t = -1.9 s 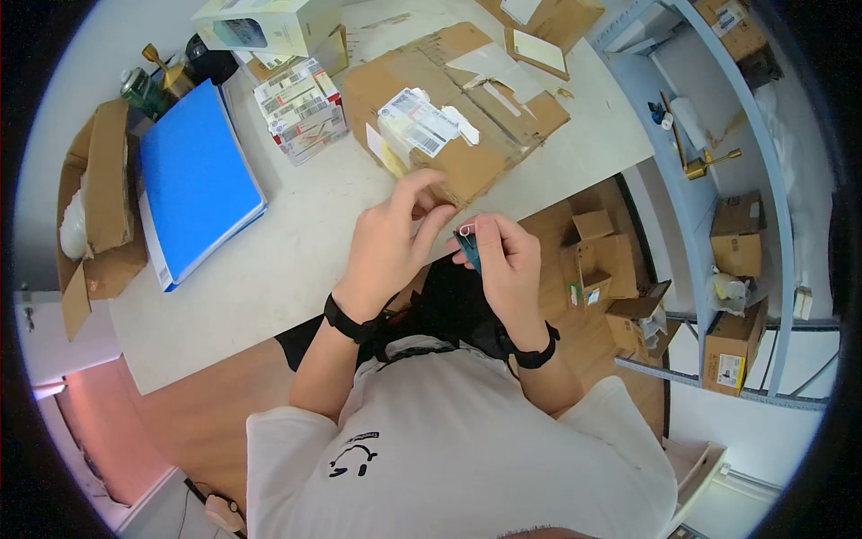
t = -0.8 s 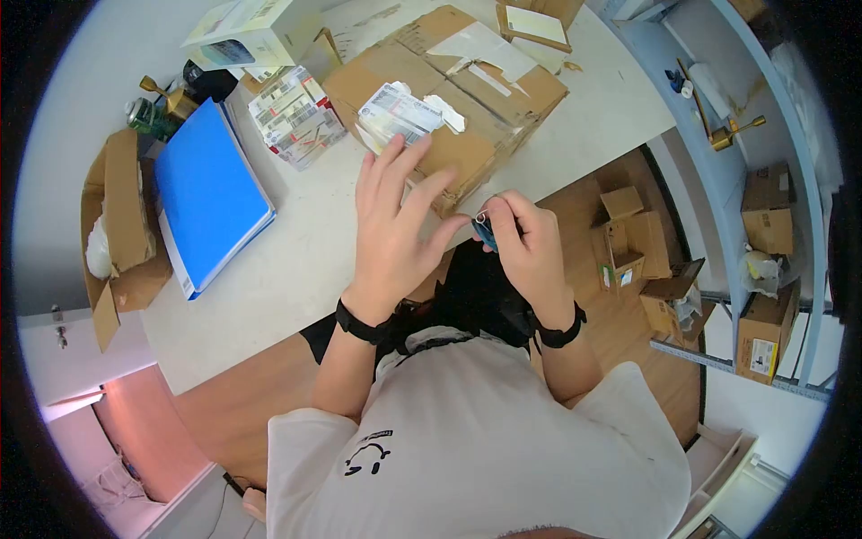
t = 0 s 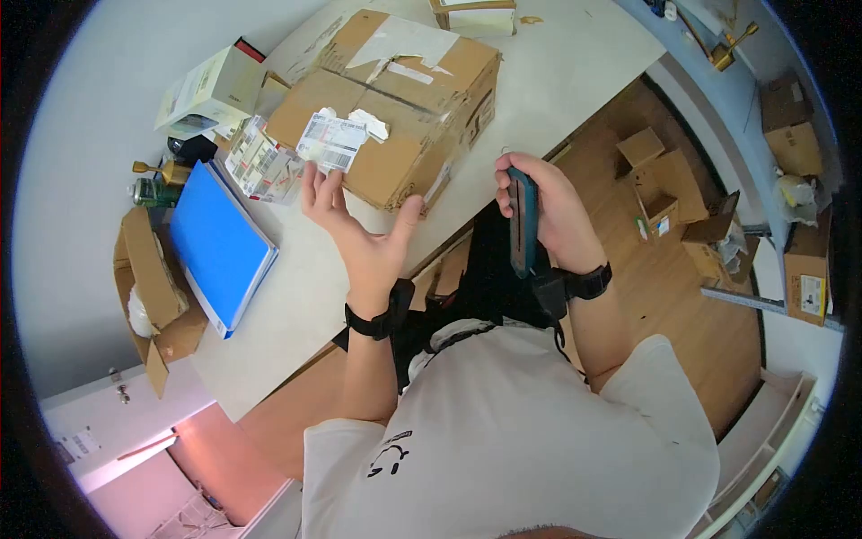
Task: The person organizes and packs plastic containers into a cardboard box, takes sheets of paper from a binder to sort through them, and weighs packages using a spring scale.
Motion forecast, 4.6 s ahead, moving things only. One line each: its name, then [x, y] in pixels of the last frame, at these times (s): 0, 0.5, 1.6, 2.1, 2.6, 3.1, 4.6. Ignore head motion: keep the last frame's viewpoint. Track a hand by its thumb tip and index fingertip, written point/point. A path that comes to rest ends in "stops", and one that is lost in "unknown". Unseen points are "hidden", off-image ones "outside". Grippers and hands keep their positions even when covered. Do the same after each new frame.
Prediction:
large SF Express cardboard box: [388, 110] [386, 106] [383, 131] [373, 138] [351, 144] [348, 142] [357, 146]
teal spring scale: [523, 221] [528, 153] [548, 207] [524, 213] [502, 207] [487, 206] [484, 230]
left hand: [414, 199]/[342, 167] [380, 190]/[318, 165] [289, 195]/[281, 155] [257, 207]/[250, 167] [239, 226]/[237, 187] [238, 228]/[238, 186] [268, 244]/[247, 203]
right hand: [519, 154]/[498, 165] [514, 88]/[502, 100] [529, 129]/[512, 144] [507, 166]/[503, 158] [464, 194]/[477, 190] [447, 190]/[473, 182] [461, 189]/[466, 201]

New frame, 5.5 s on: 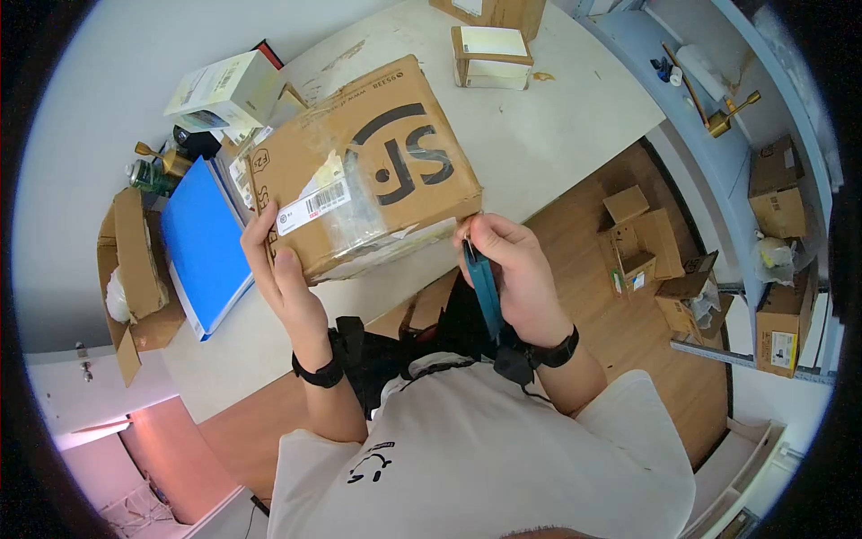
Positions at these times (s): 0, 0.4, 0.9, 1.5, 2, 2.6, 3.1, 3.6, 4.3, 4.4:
large SF Express cardboard box: [364, 168] [376, 171] [359, 184] [363, 175] [359, 179] [349, 184] stops
teal spring scale: [483, 288] [513, 252] [515, 240] [495, 241] [430, 283] [439, 292] [445, 286] [461, 289] [479, 330] [465, 307]
left hand: [279, 247]/[269, 206] [304, 234]/[290, 195] [301, 243]/[281, 206] [371, 260]/[285, 208] [367, 257]/[286, 210] [364, 256]/[281, 211] stops
right hand: [475, 218]/[457, 242] [483, 208]/[483, 226] [476, 195]/[474, 214] [509, 176]/[493, 191] [431, 221]/[416, 232] [423, 217]/[411, 238] [409, 230]/[413, 250] [414, 237]/[420, 264] [459, 324]/[448, 255] [461, 331]/[451, 262]

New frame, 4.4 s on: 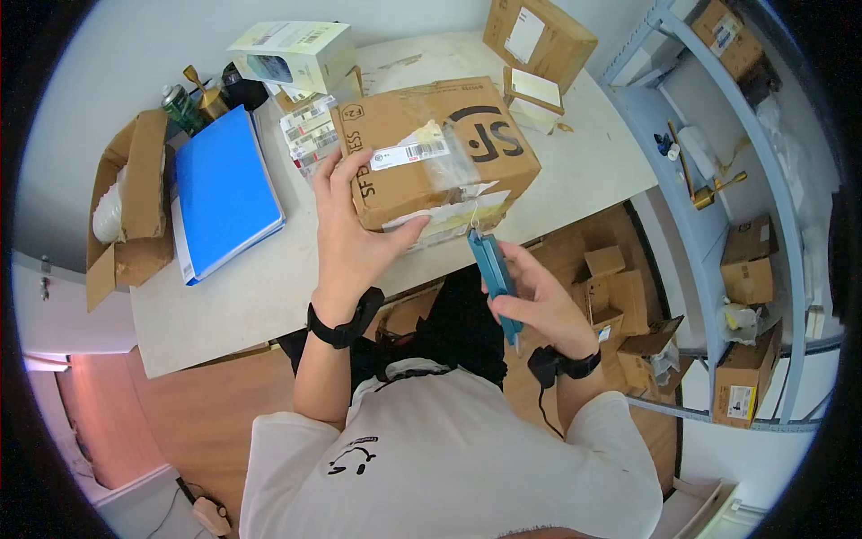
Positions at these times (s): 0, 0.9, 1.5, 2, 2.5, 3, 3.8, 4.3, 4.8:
large SF Express cardboard box: [434, 159] [428, 152] [413, 153] [427, 228] [422, 210] [427, 176] [400, 190] [399, 191] [383, 221]
teal spring scale: [496, 283] [541, 256] [558, 240] [526, 72] outside outside outside outside outside
left hand: [419, 220]/[366, 150] [417, 199]/[365, 138] [403, 198]/[340, 139] [348, 204]/[301, 158] [342, 230]/[337, 217] [342, 232]/[337, 221] [343, 234]/[338, 228] [343, 231]/[334, 221] [344, 230]/[340, 225]
right hand: [493, 301]/[487, 246] [573, 311]/[588, 251] [648, 267]/[622, 249] outside unknown

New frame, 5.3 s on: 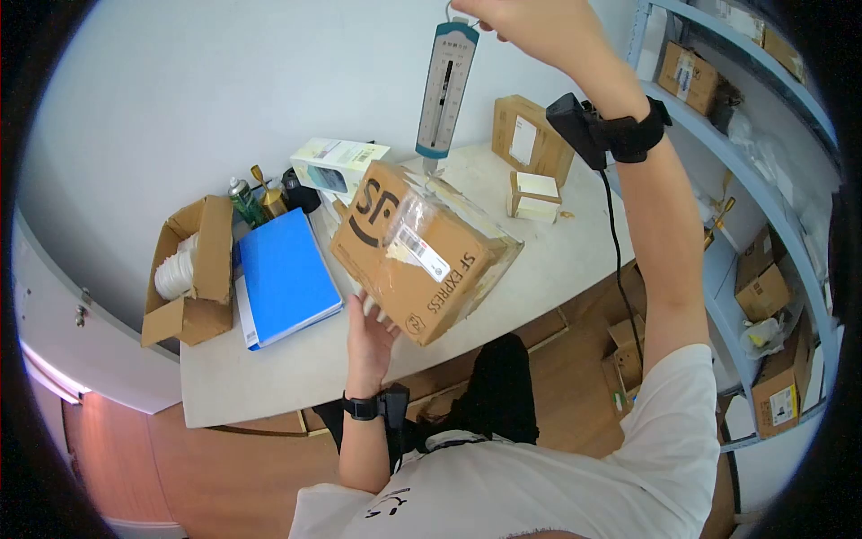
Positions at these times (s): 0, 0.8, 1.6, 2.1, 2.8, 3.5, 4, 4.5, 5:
large SF Express cardboard box: [424, 251] [436, 260] [444, 272] [450, 269] [484, 291] [487, 259] [439, 198] [442, 177] [445, 187]
teal spring scale: [446, 90] [482, 190] [469, 312] [479, 338] [531, 364] [538, 361] [476, 286] hidden hidden
small cardboard box with white labels: [535, 197] [535, 197] [535, 197] [535, 197] [535, 197] [535, 197] [535, 197] [534, 194] [524, 221]
left hand: [352, 296]/[373, 284] [399, 301]/[370, 271] [407, 313]/[379, 281] [429, 333]/[404, 299] [485, 355]/[482, 325] [484, 307]/[483, 276] [431, 213]/[426, 186] [444, 202]/[431, 164] [498, 292]/[464, 240]
right hand: [464, 1]/[470, 1] [549, 143]/[543, 149] [500, 319]/[478, 323] [514, 277]/[484, 303] [542, 317]/[535, 329] [562, 310]/[551, 315] [496, 236]/[486, 240] [550, 169]/[553, 175] [527, 193]/[533, 194]

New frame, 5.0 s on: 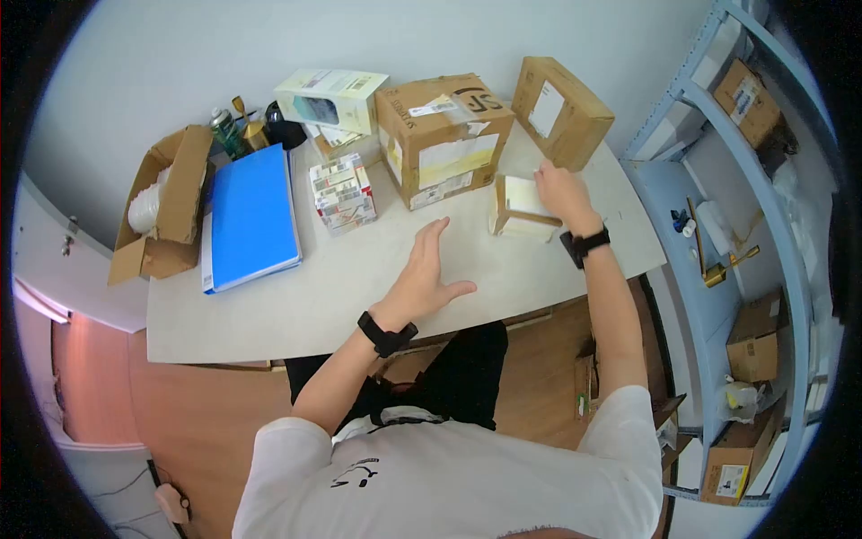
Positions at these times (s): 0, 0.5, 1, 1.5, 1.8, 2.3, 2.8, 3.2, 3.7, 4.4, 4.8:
teal spring scale: hidden hidden [430, 321] [414, 332] [415, 332] [394, 347] [409, 337] hidden hidden hidden hidden
small cardboard box with white labels: [525, 208] [415, 295] [358, 292] [342, 295] [338, 293] [330, 291] [338, 286] [338, 289] [333, 291] [338, 282] [338, 276]
left hand: [471, 288]/[445, 218] [403, 333]/[396, 270] [363, 335]/[328, 275] [358, 336]/[315, 284] [353, 333]/[312, 285] [348, 323]/[312, 288] [349, 324]/[290, 283] [342, 327]/[291, 281] [335, 322]/[300, 272] [351, 315]/[302, 276] [352, 305]/[310, 265]
right hand: [537, 174]/[545, 178] [441, 245]/[444, 255] [413, 300]/[419, 306] [401, 308]/[406, 311] [400, 307]/[406, 313] [395, 302]/[396, 315] [387, 315]/[393, 319] [386, 322]/[387, 313] [392, 314]/[390, 308] [380, 315]/[387, 321] [389, 303]/[396, 304]

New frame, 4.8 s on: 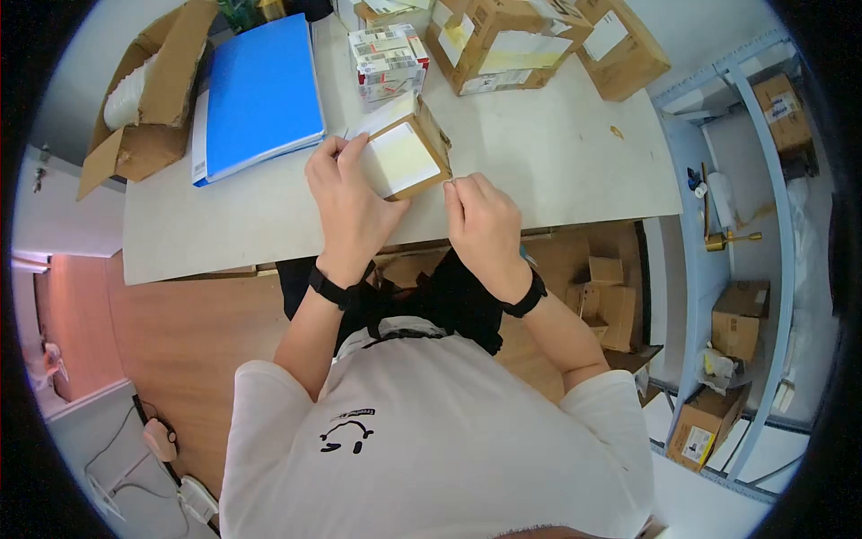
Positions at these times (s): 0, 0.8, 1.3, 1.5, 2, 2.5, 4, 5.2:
teal spring scale: hidden hidden [434, 205] hidden hidden hidden hidden [478, 211]
small cardboard box with white labels: [401, 148] [403, 151] [388, 139] [395, 148] [398, 155] [405, 157] [400, 126] [420, 132]
left hand: [397, 191]/[360, 133] [394, 187]/[395, 134] [395, 176]/[341, 129] [419, 193]/[341, 142] [408, 199]/[354, 127] [410, 209]/[389, 151] [410, 176]/[375, 120] [428, 187]/[406, 140]
right hand: [452, 190]/[458, 192] [444, 198]/[452, 211] [431, 178]/[433, 194] [428, 183]/[438, 190] [424, 201]/[434, 202] [444, 208]/[446, 203] [429, 172]/[437, 172] [449, 200]/[454, 200]

